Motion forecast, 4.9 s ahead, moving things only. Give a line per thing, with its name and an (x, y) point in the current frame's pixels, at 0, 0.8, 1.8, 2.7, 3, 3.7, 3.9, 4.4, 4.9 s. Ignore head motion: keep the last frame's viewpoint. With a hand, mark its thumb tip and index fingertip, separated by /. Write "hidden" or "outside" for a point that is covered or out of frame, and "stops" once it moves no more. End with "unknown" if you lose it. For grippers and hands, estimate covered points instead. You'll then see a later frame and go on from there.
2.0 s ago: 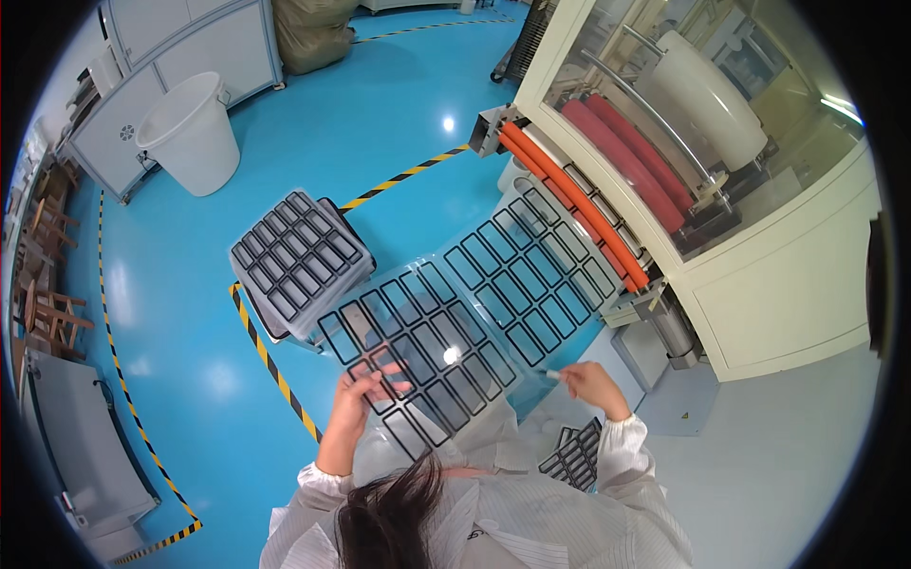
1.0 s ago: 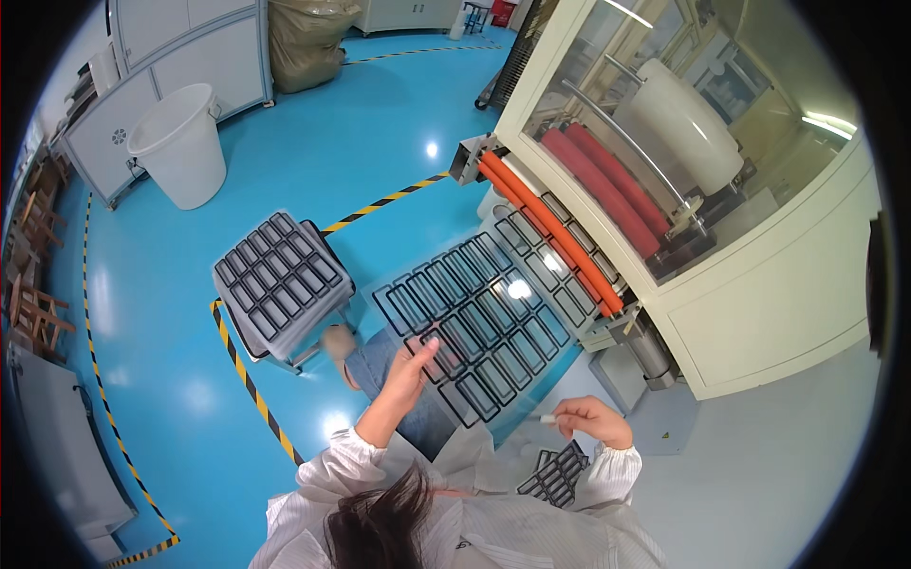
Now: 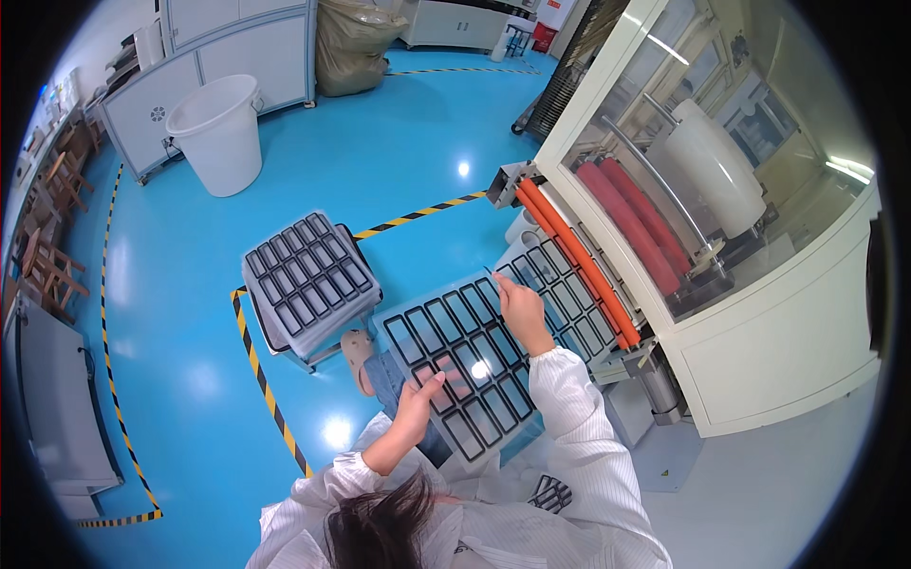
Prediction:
small white-handled knife: (495, 280) (569, 422) (558, 403) (524, 271) (506, 268) (545, 376) (569, 432) (559, 392) (559, 399)
clear sheets with black frames: (463, 364) (439, 369) (493, 342) (485, 348) (472, 352) (453, 371) (451, 370) (440, 373) (493, 346)
left hand: (440, 374)/(447, 360) (408, 379)/(414, 363) (467, 349)/(474, 342) (469, 362)/(471, 347) (458, 368)/(459, 353) (426, 386)/(428, 367) (422, 382)/(423, 366) (419, 385)/(420, 366) (475, 353)/(479, 343)
right hand: (502, 288)/(496, 276) (585, 431)/(578, 427) (570, 408)/(558, 415) (530, 282)/(526, 269) (515, 281)/(511, 268) (558, 390)/(549, 381) (585, 433)/(577, 427) (569, 398)/(559, 399) (570, 407)/(557, 409)

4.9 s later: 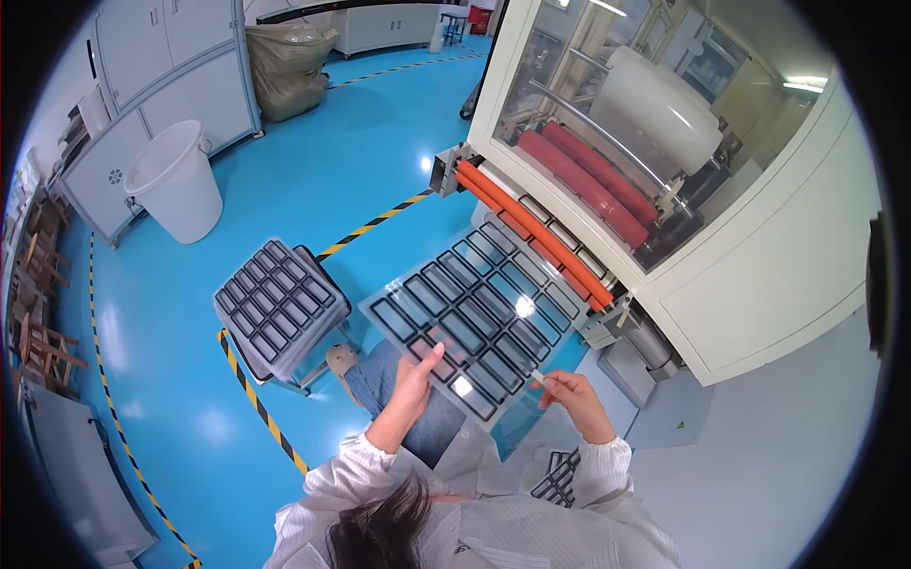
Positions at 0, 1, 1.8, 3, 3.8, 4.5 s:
small white-handled knife: (537, 376) (487, 254) (450, 259) outside (455, 322) (473, 249)
clear sheets with black frames: (458, 334) (452, 336) (432, 353) (467, 330) (440, 344) (441, 337)
left hand: (440, 345)/(444, 334) (441, 358)/(438, 343) (417, 373)/(418, 361) (445, 351)/(448, 341) (428, 365)/(429, 351) (421, 367)/(420, 351)
right hand: (549, 382)/(537, 387) (493, 261)/(487, 248) (461, 270)/(452, 257) outside (481, 339)/(461, 323) (483, 262)/(477, 248)

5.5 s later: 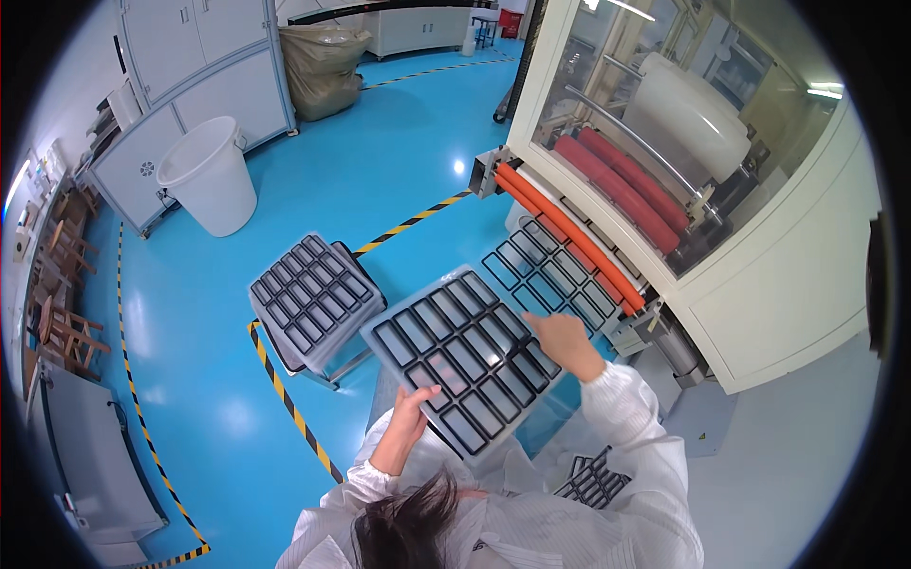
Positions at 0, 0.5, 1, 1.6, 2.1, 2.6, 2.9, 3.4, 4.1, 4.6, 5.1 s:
small white-handled knife: (525, 316) (565, 416) (560, 413) (562, 405) (557, 390) (529, 274) (499, 264) (480, 271) (561, 411) (568, 376) (569, 389)
clear sheets with black frames: (463, 360) (464, 377) (453, 374) (482, 330) (489, 331) (479, 335) (464, 343) (453, 359) (437, 371) (334, 305) (312, 292)
clear sheets with black frames: hidden hidden hidden hidden hidden hidden hidden hidden (527, 297) (531, 310) (520, 321)
left hand: (435, 389)/(433, 369) (429, 403)/(429, 378) (420, 397)/(422, 373) (457, 363)/(455, 340) (469, 349)/(472, 337) (457, 358)/(460, 346) (446, 368)/(449, 356) (429, 386)/(434, 370) (399, 398)/(407, 383) (305, 319)/(311, 313) (267, 307)/(253, 294)
right hand: (545, 330)/(531, 319) (581, 417)/(580, 417) (577, 415)/(572, 418) (578, 414)/(569, 419) (568, 397)/(560, 395) (536, 284)/(531, 270) (506, 270)/(499, 259) (488, 280)/(479, 269) (579, 416)/(572, 411) (574, 377)/(566, 386) (579, 391)/(564, 395)

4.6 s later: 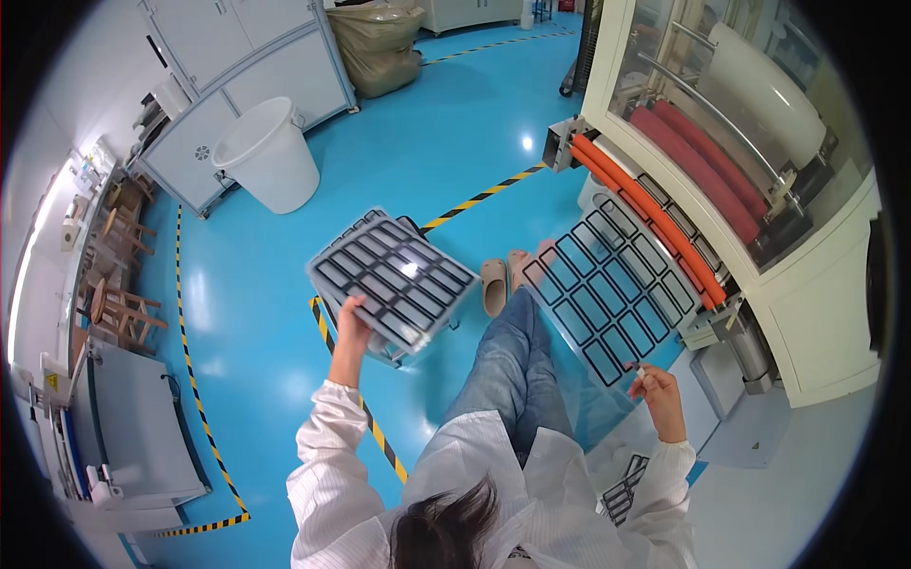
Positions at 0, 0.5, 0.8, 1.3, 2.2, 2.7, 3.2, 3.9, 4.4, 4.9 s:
small white-handled knife: (639, 373) (639, 389) (634, 401) (615, 261) (565, 252) (542, 261) (540, 284) (512, 294) (493, 303) (583, 449)
clear sheets with black frames: (393, 282) (370, 268) stops
clear sheets with black frames: (605, 296) (594, 308) (584, 316) (562, 325) (532, 345) (513, 358) (503, 367) (477, 384) (460, 394) (443, 403)
left hand: (361, 296)/(368, 289) (321, 283)/(307, 269) (490, 331)/(503, 310) (534, 340)/(540, 319) (505, 369)/(515, 349) (487, 378)/(499, 357) (472, 387)/(483, 365) (434, 402)/(444, 390) (421, 414)/(432, 398) (408, 415)/(415, 397)
right hand: (646, 374)/(636, 384) (651, 393)/(633, 395) (642, 402)/(630, 404) (623, 278)/(618, 255) (576, 269)/(568, 246) (551, 272)/(545, 259) (549, 296)/(543, 281) (519, 305)/(515, 294) (500, 317)/(497, 303) (597, 438)/(598, 437)

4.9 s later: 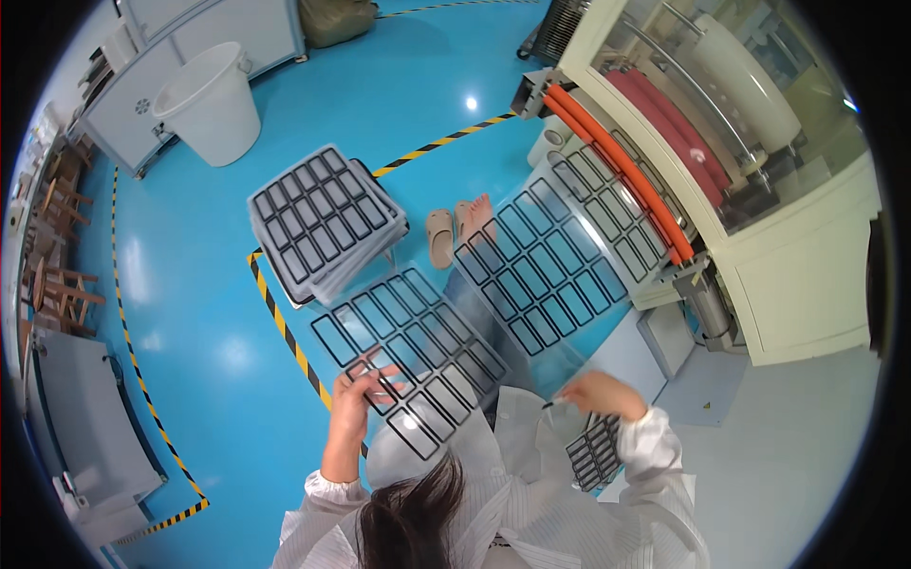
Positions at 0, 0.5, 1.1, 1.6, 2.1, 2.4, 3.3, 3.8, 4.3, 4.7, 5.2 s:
small white-handled knife: (555, 403) (582, 369) (532, 216) (506, 223) (498, 249) (556, 347) (593, 374) (594, 301) (526, 209) (509, 212) (531, 267)
clear sheets with black frames: (407, 358) (450, 323) (487, 302) (468, 315) (453, 329) (445, 336) (395, 341) (497, 298) (484, 297) (471, 305) (459, 319)
left hand: (373, 374)/(377, 354) (412, 338)/(415, 324) (467, 340)/(469, 325) (454, 355)/(458, 342) (432, 367)/(435, 346) (416, 373)/(420, 352) (350, 370)/(349, 346) (483, 319)/(482, 312) (469, 331)/(471, 320) (456, 336)/(465, 333) (436, 355)/(438, 341)
right hand: (569, 390)/(569, 390) (590, 366)/(581, 369) (543, 232)/(534, 207) (514, 238)/(507, 217) (511, 269)/(502, 248) (569, 366)/(557, 340) (599, 373)/(588, 380) (596, 307)/(589, 307) (535, 218)/(530, 202) (516, 222)/(511, 208) (541, 287)/(532, 270)

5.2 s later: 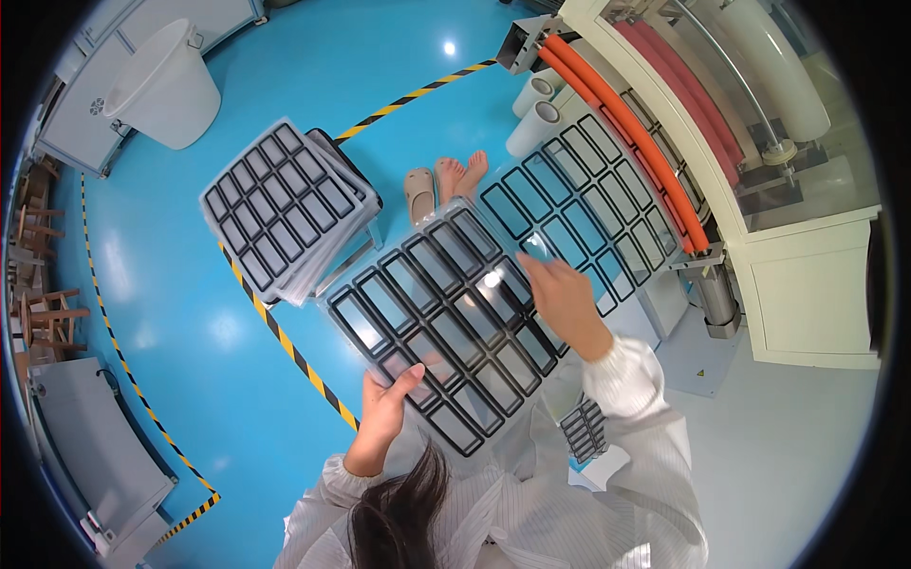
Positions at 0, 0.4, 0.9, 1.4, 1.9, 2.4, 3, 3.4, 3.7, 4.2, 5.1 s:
small white-handled knife: (522, 256) (589, 386) (628, 308) (580, 171) (535, 169) (509, 176) (627, 368) (641, 329) (629, 247) (587, 143) (530, 152)
clear sheets with black frames: (441, 324) (445, 320) (512, 264) (517, 261) (491, 277) (476, 295) (468, 294) (489, 274) (522, 260) (533, 248) (496, 272)
left hand: (417, 370)/(418, 350) (409, 355)/(404, 329) (487, 302)/(481, 292) (495, 314)/(483, 296) (479, 334)/(470, 321) (459, 352)/(451, 330) (443, 341)/(436, 317) (474, 321)/(467, 296) (503, 305)/(496, 290) (520, 296)/(512, 287) (483, 327)/(473, 305)
right hand: (534, 279)/(524, 260) (607, 390)/(598, 384) (640, 320)/(630, 298) (588, 184)/(585, 162) (547, 179)/(539, 158) (524, 195)/(515, 176) (645, 381)/(632, 365) (653, 348)/(643, 323) (636, 261)/(632, 237) (594, 158)/(589, 138) (546, 175)/(535, 151)

